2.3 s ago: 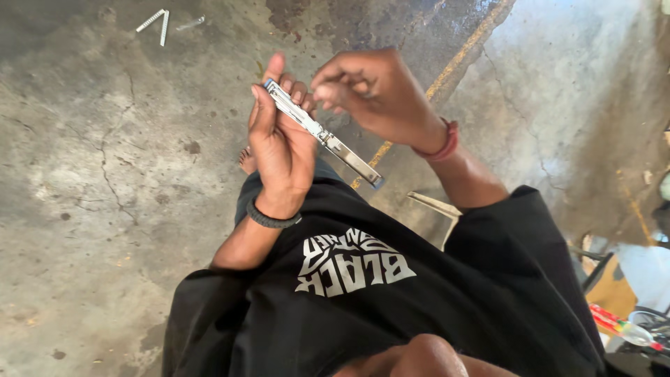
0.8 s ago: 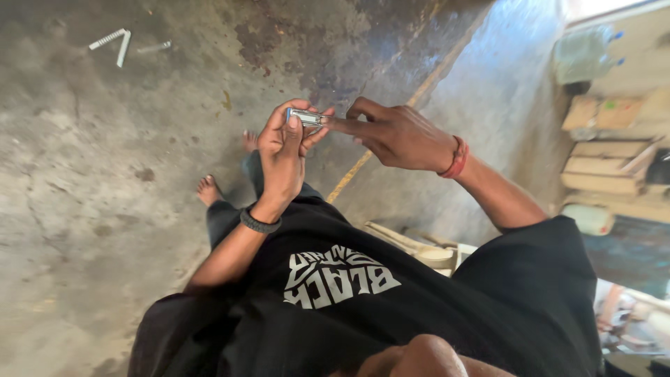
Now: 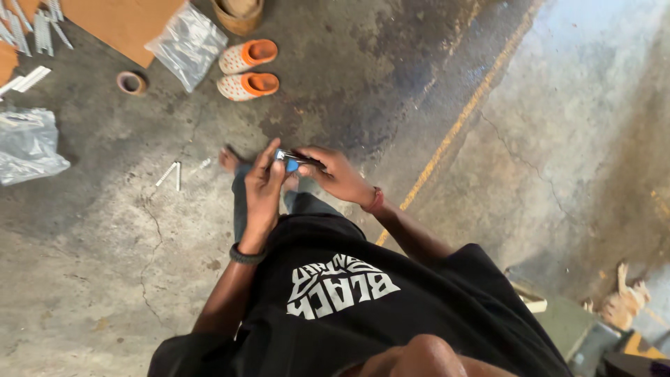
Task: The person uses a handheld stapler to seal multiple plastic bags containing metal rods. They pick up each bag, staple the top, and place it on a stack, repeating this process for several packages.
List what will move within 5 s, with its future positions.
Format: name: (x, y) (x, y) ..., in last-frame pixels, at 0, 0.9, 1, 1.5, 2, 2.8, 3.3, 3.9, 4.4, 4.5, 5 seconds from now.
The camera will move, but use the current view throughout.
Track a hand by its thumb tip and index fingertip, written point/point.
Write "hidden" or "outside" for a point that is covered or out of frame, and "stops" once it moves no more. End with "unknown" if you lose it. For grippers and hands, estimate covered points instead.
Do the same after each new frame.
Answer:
blue and silver stapler: (297, 161) outside outside outside outside outside outside outside outside outside outside
left hand: (281, 162)/(279, 142) outside outside outside outside outside outside outside outside outside outside
right hand: (302, 169)/(296, 150) outside outside outside outside outside outside outside outside outside outside

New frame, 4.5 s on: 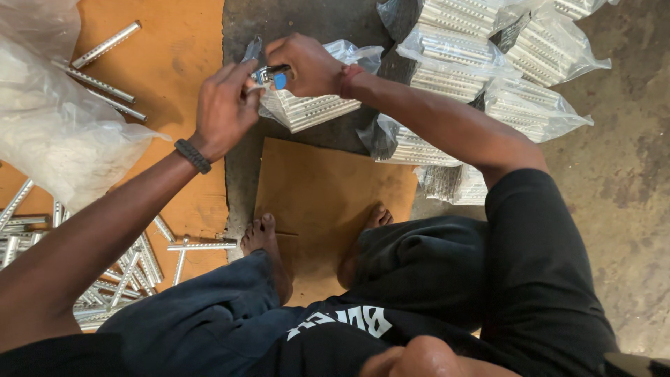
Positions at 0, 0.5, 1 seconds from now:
blue and silver stapler: (272, 76) (277, 79) (271, 96)
left hand: (255, 91)/(255, 74) (251, 93)/(256, 93) (254, 95)/(251, 95)
right hand: (278, 83)/(285, 71) (281, 92)/(276, 59) (279, 107)/(280, 86)

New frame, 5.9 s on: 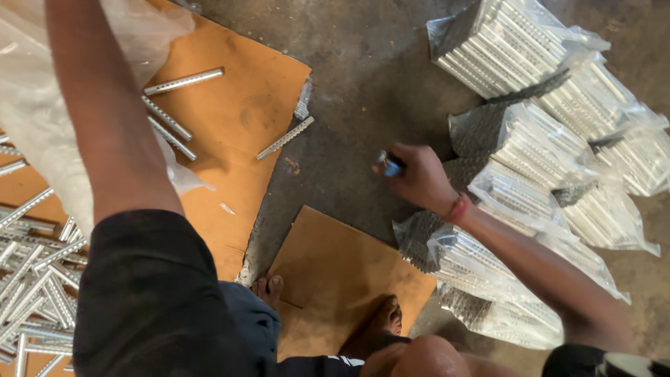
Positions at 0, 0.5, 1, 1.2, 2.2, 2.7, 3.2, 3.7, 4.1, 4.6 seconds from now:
blue and silver stapler: (389, 164) (435, 220) (389, 136) (377, 163) (417, 242) (447, 302) (432, 289) (445, 290) (448, 303) (444, 301)
plastic bag of metal rods: hidden hidden hidden (374, 154) (388, 217) (371, 287) (369, 266) (374, 263) (376, 270) (360, 260)
right hand: (379, 169)/(393, 164) (420, 221)/(437, 221) (336, 175)/(390, 129) (337, 179)/(383, 149) (398, 249)/(407, 236) (428, 297)/(438, 298) (412, 291)/(426, 279) (428, 285)/(429, 274) (425, 282)/(431, 280) (422, 287)/(430, 283)

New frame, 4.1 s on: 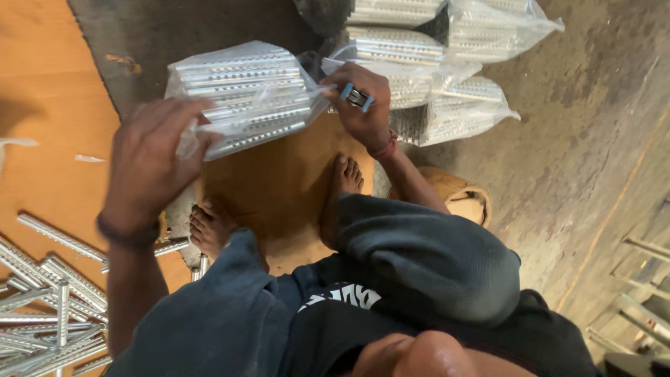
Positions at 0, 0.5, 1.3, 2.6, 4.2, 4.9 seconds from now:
blue and silver stapler: (356, 97) (350, 98) (330, 105) (329, 93) (342, 68) (319, 104)
plastic bag of metal rods: (246, 98) (230, 101) (228, 105) (241, 105) (258, 109) (243, 110)
left hand: (225, 144)/(209, 94) (297, 103)/(302, 81) (298, 97)/(304, 93) (268, 103)/(260, 105) (270, 113)/(260, 116) (279, 117)/(274, 104)
right hand: (320, 89)/(325, 82) (321, 96)/(325, 85) (331, 119)/(329, 54) (309, 126)/(307, 65) (331, 73)/(358, 74) (320, 101)/(312, 93)

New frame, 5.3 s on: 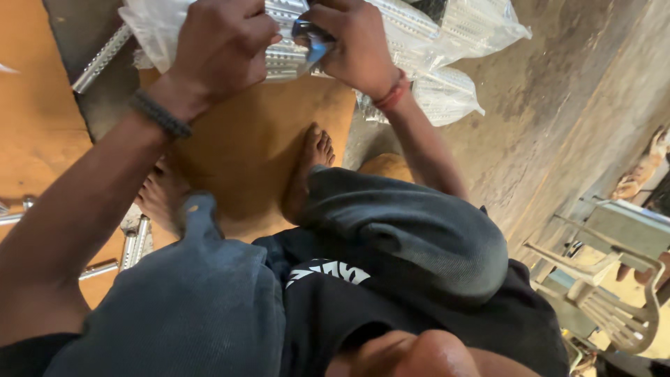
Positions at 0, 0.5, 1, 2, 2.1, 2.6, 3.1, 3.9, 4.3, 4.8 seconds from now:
blue and silver stapler: (313, 44) (298, 46) (284, 43) (290, 40) (289, 43) (286, 42) (292, 40) (291, 48) (285, 35) (248, 39)
plastic bag of metal rods: (236, 37) (230, 40) (228, 43) (237, 51) (235, 50) (233, 52) (244, 54) (246, 53) (253, 51) (239, 51)
left hand: (272, 37)/(264, 41) (277, 33)/(260, 38) (266, 41)/(257, 42) (202, 38)/(189, 24) (192, 27)/(177, 26) (203, 74)/(173, 55) (232, 57)/(226, 43) (220, 50)/(215, 44) (216, 44)/(216, 40) (218, 40)/(218, 29)
right hand: (312, 43)/(309, 16) (302, 62)/(299, 25) (293, 54)/(298, 38) (304, 42)/(282, 20) (304, 44)/(280, 23) (304, 44)/(281, 30) (306, 43)/(283, 26) (302, 48)/(282, 30) (286, 59)/(283, 8) (253, 62)/(252, 26)

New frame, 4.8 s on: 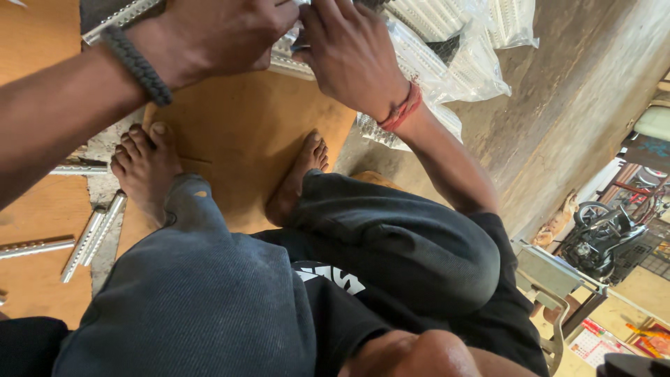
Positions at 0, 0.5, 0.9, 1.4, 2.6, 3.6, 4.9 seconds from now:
blue and silver stapler: (301, 31) (349, 25) (291, 13) (294, 12) outside (271, 18) outside
plastic bag of metal rods: (288, 40) (292, 37) (267, 25) (274, 38) (298, 30) (275, 38) (258, 21)
left hand: (268, 25)/(272, 14) (259, 41)/(238, 26) (218, 11)/(206, 7) (242, 35)/(225, 24) (268, 21)/(253, 20) (275, 18)/(281, 4) unknown
right hand: (299, 54)/(310, 20) (316, 54)/(333, 4) (290, 21)/outside (290, 20)/(288, 13) (313, 25)/outside (267, 42)/(271, 8) (248, 10)/outside

